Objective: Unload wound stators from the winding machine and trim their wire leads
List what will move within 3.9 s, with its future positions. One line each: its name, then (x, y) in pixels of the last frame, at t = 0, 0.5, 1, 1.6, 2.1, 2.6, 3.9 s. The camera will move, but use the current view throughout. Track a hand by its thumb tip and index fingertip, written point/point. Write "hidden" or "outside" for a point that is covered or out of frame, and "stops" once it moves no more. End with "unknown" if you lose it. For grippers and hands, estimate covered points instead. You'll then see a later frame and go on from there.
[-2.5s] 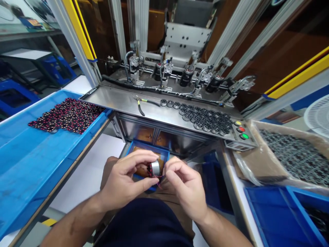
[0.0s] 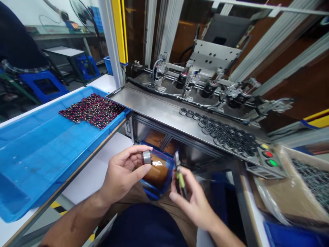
wound stator with red wire: (147, 158) (161, 166) (163, 167) (164, 171) (165, 173) (165, 174) (167, 175)
green and black wire cutters: (180, 177) (176, 194) (178, 195) (175, 196) (175, 194) (180, 184) (185, 206)
left hand: (150, 165)/(149, 148) (164, 175)/(165, 157) (165, 175)/(167, 159) (159, 177)/(166, 168) (159, 180)/(168, 172) (161, 183)/(169, 176) (159, 180)/(173, 173)
right hand: (173, 192)/(175, 169) (171, 214)/(170, 179) (176, 211)/(173, 183) (175, 213)/(171, 180) (176, 210)/(173, 176) (178, 199)/(176, 172) (195, 243)/(187, 193)

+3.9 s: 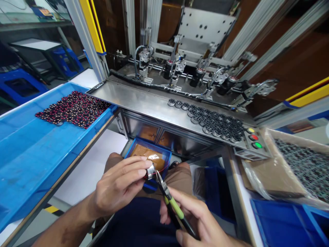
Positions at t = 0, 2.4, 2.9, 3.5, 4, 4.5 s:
wound stator with red wire: (150, 172) (65, 121) hidden hidden hidden hidden
green and black wire cutters: (170, 200) hidden (135, 101) stops
left hand: (143, 177)/(152, 170) (71, 119)/(67, 117) unknown

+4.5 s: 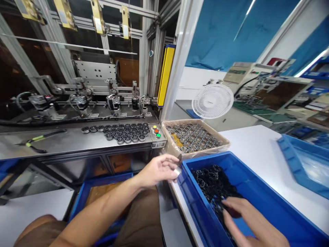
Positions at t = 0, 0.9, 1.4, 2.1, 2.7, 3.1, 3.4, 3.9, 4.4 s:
steel stator core: (179, 161) (179, 222) (177, 220) (178, 213) (171, 209) (161, 204) (169, 207) (183, 215) (180, 218)
black plastic end cap: hidden (186, 228) (186, 228) (178, 219) (166, 208) (170, 209) (173, 210) (178, 213) (175, 215)
left hand: (182, 171)/(179, 164) outside/(186, 212) (183, 245)/(184, 210) (178, 220)/(183, 207) (177, 229)/(180, 203) (164, 222)/(167, 197) unknown
right hand: (224, 212)/(220, 203) (190, 237)/(189, 221) (187, 239)/(188, 219) (215, 178)/(211, 167) (213, 187)/(210, 183) (208, 191)/(209, 186) (212, 186)/(214, 184) (193, 234)/(194, 235) (190, 228)/(188, 212)

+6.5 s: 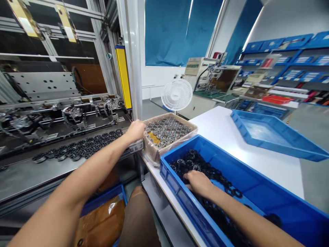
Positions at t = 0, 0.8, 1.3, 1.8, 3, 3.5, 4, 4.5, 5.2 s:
steel stator core: hidden (154, 134) (159, 212) (159, 217) (160, 214) (147, 215) (152, 208) (157, 220) (158, 222)
black plastic end cap: hidden (186, 166) (169, 217) (165, 222) (162, 220) (143, 217) (148, 209) (152, 220) (153, 222)
black plastic end cap: hidden hidden hidden hidden hidden hidden (169, 213) (163, 221) (164, 225)
right hand: (186, 184)/(185, 183) (186, 170)/(182, 166) (177, 213)/(171, 209) (174, 228)/(166, 212) (177, 189)/(175, 179) (191, 169)/(192, 167) (165, 223)/(170, 219) (169, 224)/(164, 216) (168, 236)/(163, 215)

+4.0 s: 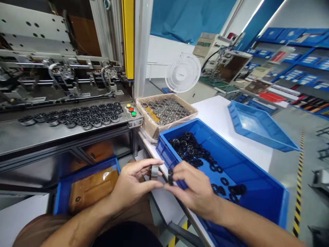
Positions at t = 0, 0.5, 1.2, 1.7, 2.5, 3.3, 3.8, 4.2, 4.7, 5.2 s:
steel stator core: (155, 172) (159, 181) (161, 182) (163, 189) (40, 124) hidden hidden hidden hidden hidden
black plastic end cap: (151, 172) (155, 180) (156, 182) hidden hidden hidden hidden hidden hidden hidden
black plastic end cap: (171, 176) (166, 181) (167, 184) (167, 191) hidden hidden hidden hidden hidden hidden
steel stator core: hidden hidden hidden hidden hidden hidden hidden (152, 160) (163, 175) (163, 175)
black plastic end cap: hidden hidden hidden hidden hidden hidden hidden (176, 166) (173, 179) (170, 178)
left hand: (163, 186)/(162, 161) (169, 197)/(167, 170) (169, 201)/(169, 172) (170, 209)/(172, 177) (46, 126)/(45, 123) (160, 115)/(159, 110) (162, 108)/(160, 104) (159, 173)/(158, 152) (171, 197)/(171, 166) (171, 194)/(169, 166)
right hand: (167, 183)/(171, 181) (170, 185)/(168, 177) (169, 192)/(167, 177) (171, 198)/(168, 181) (178, 149)/(178, 144) (184, 158)/(179, 159) (183, 153)/(179, 157) (183, 165)/(179, 159) (180, 177)/(176, 173) (175, 185)/(173, 174)

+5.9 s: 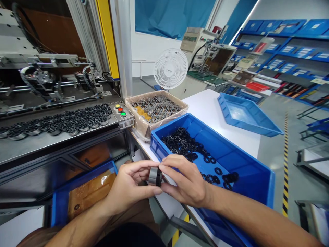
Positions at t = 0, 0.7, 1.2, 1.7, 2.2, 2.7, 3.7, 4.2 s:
steel stator core: (153, 176) (154, 175) (137, 171) (138, 167) (151, 183) stops
black plastic end cap: (159, 177) (158, 178) (133, 174) (139, 178) (146, 183) stops
black plastic end cap: hidden hidden hidden (178, 134) (156, 185) stops
left hand: (162, 193)/(161, 165) (160, 187)/(162, 163) (147, 176)/(148, 160) (146, 181)/(147, 155) (160, 205)/(160, 172) (161, 200)/(160, 170) (160, 202)/(160, 170) (159, 195)/(161, 167)
right hand: (162, 183)/(160, 170) (162, 180)/(160, 158) (175, 151)/(175, 148) (177, 136)/(176, 135) (163, 179)/(158, 178) (160, 189)/(156, 173) (161, 190)/(156, 179) (160, 193)/(155, 175)

